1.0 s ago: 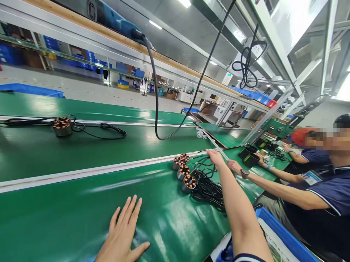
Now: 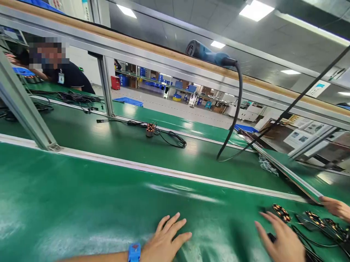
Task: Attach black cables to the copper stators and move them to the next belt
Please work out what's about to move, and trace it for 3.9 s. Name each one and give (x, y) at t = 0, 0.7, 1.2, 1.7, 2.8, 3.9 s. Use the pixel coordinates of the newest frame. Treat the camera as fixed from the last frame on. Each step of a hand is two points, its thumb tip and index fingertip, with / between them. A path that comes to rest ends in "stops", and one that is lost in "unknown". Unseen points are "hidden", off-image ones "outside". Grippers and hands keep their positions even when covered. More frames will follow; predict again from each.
pair of copper stators with black cables: (150, 130) (159, 130) (156, 138) (51, 197) (113, 195) (164, 214)
left hand: outside/(191, 233) (161, 135)/(158, 122) (158, 139)/(159, 129) (62, 201)/(60, 175) (111, 212)/(122, 180) (154, 247)/(160, 240)
right hand: (257, 223)/(260, 214) (202, 212)/(203, 202) (203, 209)/(205, 198) (151, 194)/(150, 175) (211, 216)/(214, 226) (184, 244)/(177, 242)

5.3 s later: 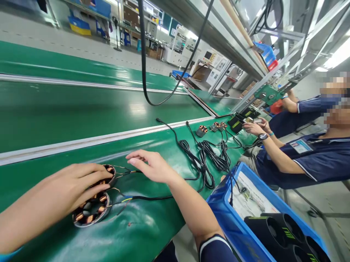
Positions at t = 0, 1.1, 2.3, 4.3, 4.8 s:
pair of copper stators with black cables: (97, 198) (94, 202) (89, 189) stops
left hand: (96, 184)/(111, 181) (110, 178)/(114, 175) (11, 183)/(12, 173) outside outside
right hand: (130, 164)/(126, 164) (133, 180)/(132, 171) (141, 170)/(140, 169) unknown

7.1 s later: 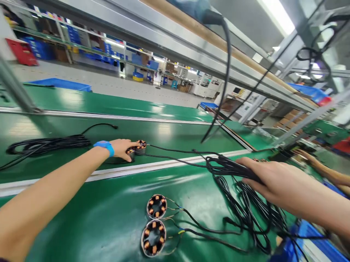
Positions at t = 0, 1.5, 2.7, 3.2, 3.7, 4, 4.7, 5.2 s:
pair of copper stators with black cables: (137, 149) (161, 175) (158, 177) (158, 178) (155, 185) (153, 196) (151, 199) (152, 201)
left hand: (129, 160)/(138, 144) (157, 188)/(163, 189) (155, 173)/(166, 176) (157, 179)/(158, 169) (154, 187)/(154, 181) (150, 199)/(151, 192) (149, 205)/(153, 195) (151, 211)/(154, 196)
right hand: (241, 176)/(235, 165) (171, 181)/(169, 189) (174, 162)/(173, 167) (174, 166)/(172, 165) (174, 175)/(169, 167) (174, 180)/(166, 170) (170, 179)/(172, 184) (170, 180)/(172, 185)

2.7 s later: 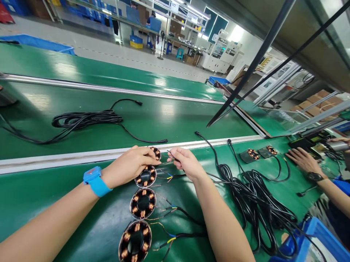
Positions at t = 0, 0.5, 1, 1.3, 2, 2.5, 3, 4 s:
pair of copper stators with black cables: (149, 167) (149, 167) (144, 176) (141, 190) (138, 193) (139, 196) stops
pair of copper stators with black cables: (13, 104) (13, 104) (13, 104) (13, 104) (13, 104) (13, 104) (57, 102) (104, 134)
left hand: (146, 161)/(160, 165) (147, 169)/(150, 156) (142, 180)/(145, 170) (136, 195)/(139, 184) (135, 200)/(142, 187) (137, 209)/(143, 189) (49, 116)/(56, 91) (109, 148)/(113, 127)
right hand: (169, 150)/(169, 155) (169, 154)/(167, 152) (169, 167)/(164, 155) (168, 173)/(160, 159) (163, 170)/(166, 176) (162, 173)/(166, 176) (155, 133)/(148, 117) (239, 140)/(230, 130)

